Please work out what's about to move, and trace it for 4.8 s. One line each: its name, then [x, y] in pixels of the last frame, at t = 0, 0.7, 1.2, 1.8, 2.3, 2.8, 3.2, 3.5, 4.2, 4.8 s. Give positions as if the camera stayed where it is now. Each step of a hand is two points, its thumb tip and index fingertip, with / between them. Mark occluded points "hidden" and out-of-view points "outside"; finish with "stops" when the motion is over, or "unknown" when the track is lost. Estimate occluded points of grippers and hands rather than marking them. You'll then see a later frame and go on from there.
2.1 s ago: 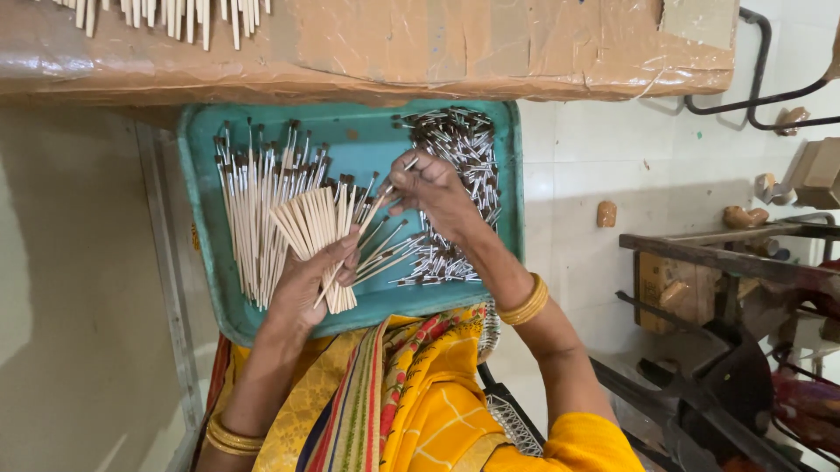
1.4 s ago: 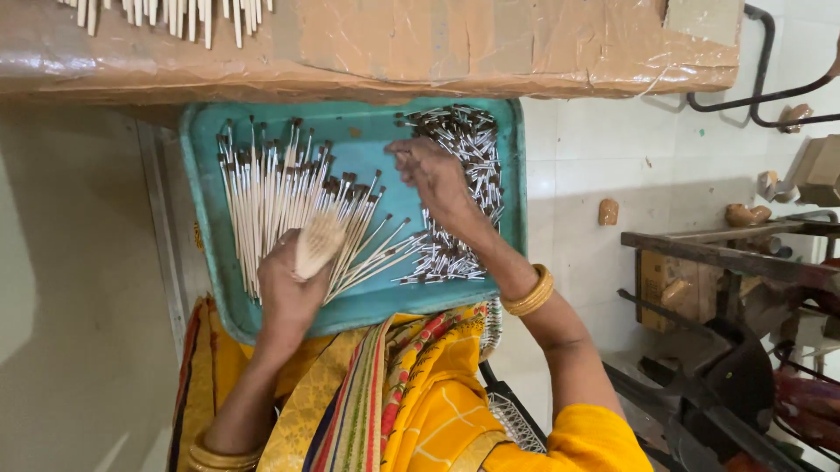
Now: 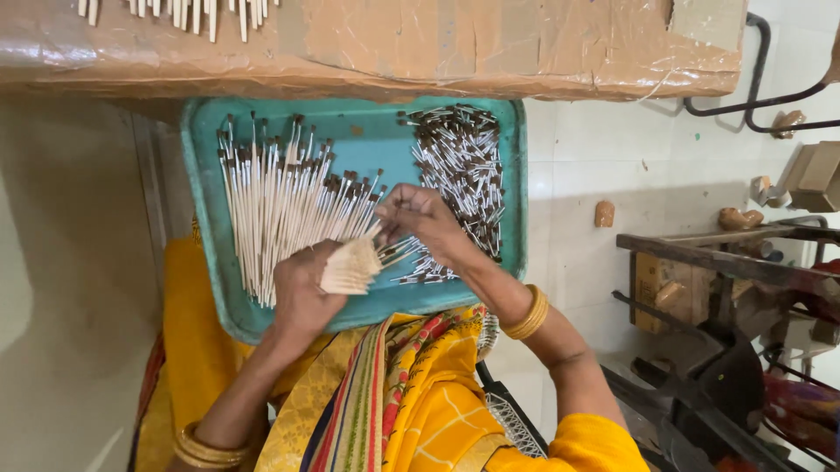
bundle of wooden brush handles: [349, 266] [296, 254] [319, 244] [293, 256] [314, 246] [360, 258] [296, 249] [302, 243] [326, 250] [305, 243]
left hand: [358, 267]/[352, 249] [325, 256]/[322, 246] [360, 250]/[357, 239] [321, 265]/[323, 256] [354, 252]/[354, 241] [351, 271]/[359, 239] [321, 263]/[318, 252] [346, 252]/[343, 243] [334, 258]/[335, 240] [341, 250]/[347, 236]
right hand: [387, 204]/[386, 212] [410, 149]/[415, 142] [392, 199]/[392, 204] [398, 158]/[390, 137] [400, 189]/[399, 193] [414, 135]/[415, 125] [401, 131]/[399, 121] [400, 171]/[400, 168] [378, 171]/[379, 157] [392, 176]/[390, 178]

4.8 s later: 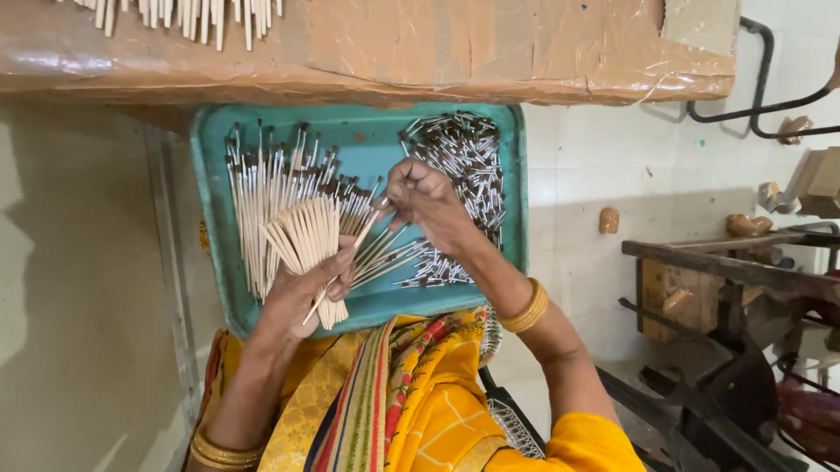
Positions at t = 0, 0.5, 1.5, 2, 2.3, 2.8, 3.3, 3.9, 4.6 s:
bundle of wooden brush handles: [310, 249] [352, 272] [312, 242] [323, 248] [328, 248] [320, 251] [313, 259] [311, 251] [319, 266]
brush tip with metal ferrule: hidden hidden hidden [397, 201] [402, 212] [392, 219] hidden hidden hidden
left hand: [345, 257]/[350, 243] [349, 278]/[350, 254] [350, 246]/[348, 237] [357, 251]/[361, 244] [364, 254]/[365, 247] [358, 258]/[358, 252] [336, 266]/[327, 246] [347, 258]/[351, 243] [326, 274]/[327, 254]
right hand: [394, 185]/[393, 187] [380, 213]/[384, 220] [419, 155]/[425, 153] [408, 186]/[404, 190] [410, 195]/[412, 200] [397, 208]/[399, 212] [433, 152]/[420, 134] [402, 184]/[403, 189] [382, 183]/[383, 176]

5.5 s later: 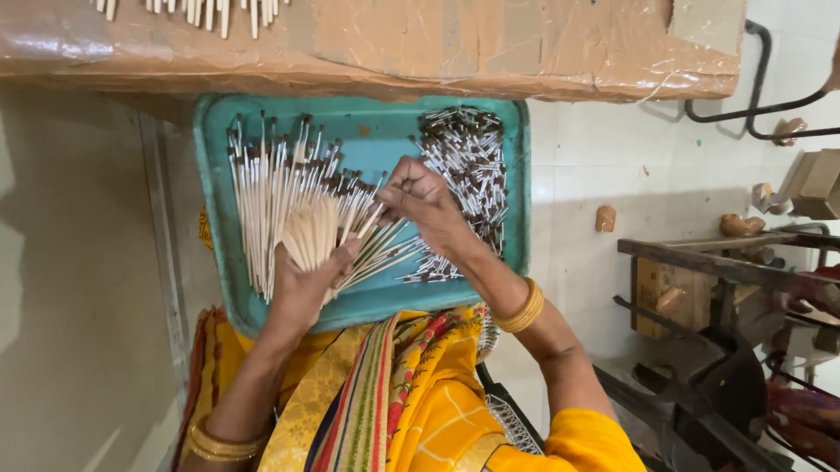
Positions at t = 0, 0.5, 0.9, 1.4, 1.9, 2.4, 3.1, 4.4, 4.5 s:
bundle of wooden brush handles: [311, 237] [306, 250] [307, 238] [313, 239] [338, 244] [294, 251] [321, 229] [322, 246] [313, 246]
left hand: [353, 247]/[346, 236] [328, 255]/[320, 236] [339, 245]/[334, 230] [348, 246]/[351, 230] [362, 255]/[359, 236] [317, 263]/[317, 254] [360, 236]/[357, 221] [336, 260]/[333, 237] [333, 258]/[327, 233]
right hand: [387, 193]/[391, 196] [419, 149]/[416, 138] [432, 147]/[424, 136] [392, 169]/[391, 166] [391, 195]/[397, 199] [428, 135]/[425, 124] [422, 138]/[422, 129] [408, 188]/[407, 173] [409, 175]/[404, 162]

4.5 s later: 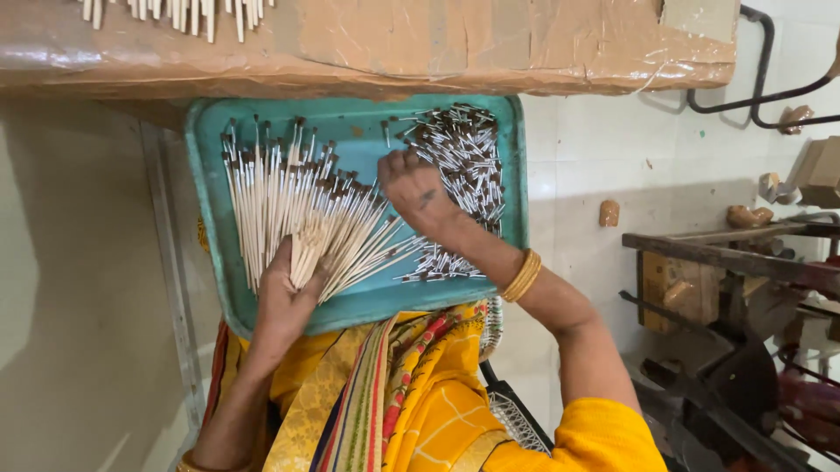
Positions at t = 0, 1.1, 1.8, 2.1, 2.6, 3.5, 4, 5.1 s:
bundle of wooden brush handles: [307, 252] [303, 260] [306, 247] [336, 260] [299, 250] [311, 258] [298, 251] [291, 268]
left hand: [327, 263]/[320, 239] [324, 269]/[320, 250] [342, 254]/[348, 241] [337, 265]/[339, 246] [329, 258]/[333, 253] [329, 263]/[324, 245] [339, 254]/[340, 243] [316, 273]/[310, 255]
right hand: [402, 178]/[397, 165] [381, 156]/[383, 129] [381, 196]/[385, 198] [371, 187]/[370, 198] [388, 147]/[384, 141] [407, 146]/[400, 133] [392, 175]/[387, 178] [417, 125]/[410, 105]

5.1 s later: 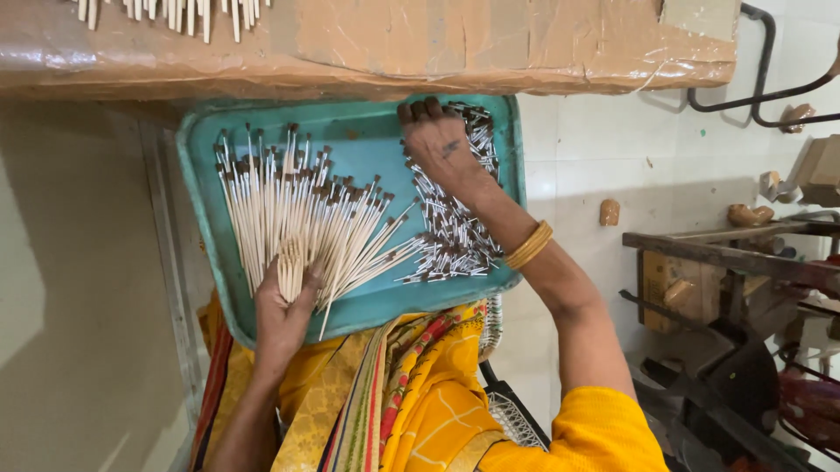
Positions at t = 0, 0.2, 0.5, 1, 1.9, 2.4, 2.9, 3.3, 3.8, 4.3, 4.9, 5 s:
bundle of wooden brush handles: [291, 267] [287, 258] [313, 247] [318, 247] [301, 255] [287, 264] [306, 243] [311, 247] [290, 271] [283, 253] [329, 275] [295, 271]
brush tip with metal ferrule: hidden hidden [393, 186] [397, 211] hidden hidden hidden hidden hidden hidden hidden hidden
brush tip with metal ferrule: hidden hidden hidden hidden hidden hidden [389, 199] [381, 216] hidden hidden hidden hidden
left hand: [316, 272]/[311, 255] [318, 262]/[314, 247] [347, 255]/[355, 235] [351, 258]/[360, 248] [301, 269]/[304, 245] [304, 274]/[310, 258] [341, 254]/[346, 239] [349, 257]/[351, 246] [301, 282]/[298, 262] [325, 260]/[332, 250] [324, 280]/[322, 258] [303, 281]/[307, 260]
right hand: [418, 123]/[410, 104] [413, 123]/[418, 114] [407, 168]/[402, 169] [404, 193]/[406, 196] [332, 272]/[320, 255] [408, 130]/[403, 113] [399, 183]/[401, 186] [384, 205]/[389, 207] [386, 145]/[387, 141] [376, 177]/[377, 180] [366, 192]/[365, 201] [401, 156]/[395, 138]

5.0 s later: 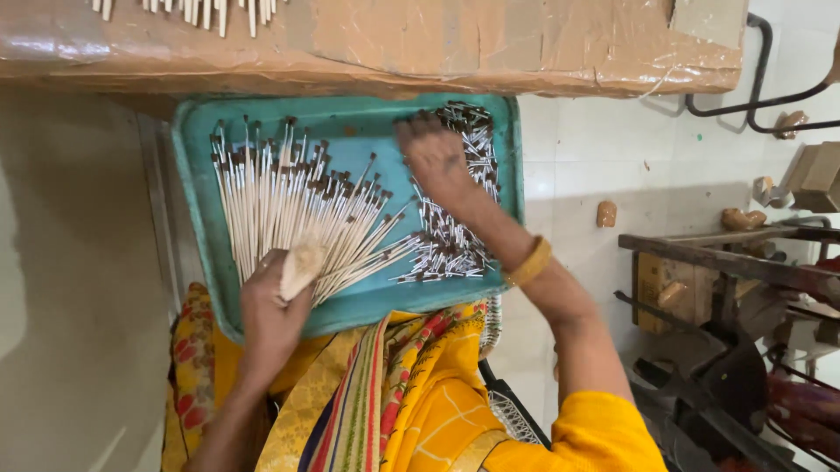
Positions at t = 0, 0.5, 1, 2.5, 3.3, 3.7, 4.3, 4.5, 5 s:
bundle of wooden brush handles: [301, 266] [297, 249] [315, 247] [318, 246] [291, 247] [315, 241] [320, 244] [329, 246] [289, 256]
brush tip with metal ferrule: hidden hidden hidden hidden hidden [396, 196] [393, 211] [382, 208] hidden
left hand: [308, 277]/[313, 256] [338, 258]/[341, 258] [355, 258]/[353, 254] [354, 257]/[355, 243] [333, 253]/[334, 240] [351, 251]/[353, 238] [353, 255]/[360, 245] [354, 257]/[353, 238] [305, 273]/[306, 261]
right hand: [407, 152]/[401, 134] [391, 168]/[392, 168] [390, 202]/[390, 205] [387, 196]/[392, 199] [430, 126]/[429, 114] [408, 180]/[405, 180] [396, 197]/[402, 201] [388, 194]/[393, 198] [416, 149]/[411, 129]

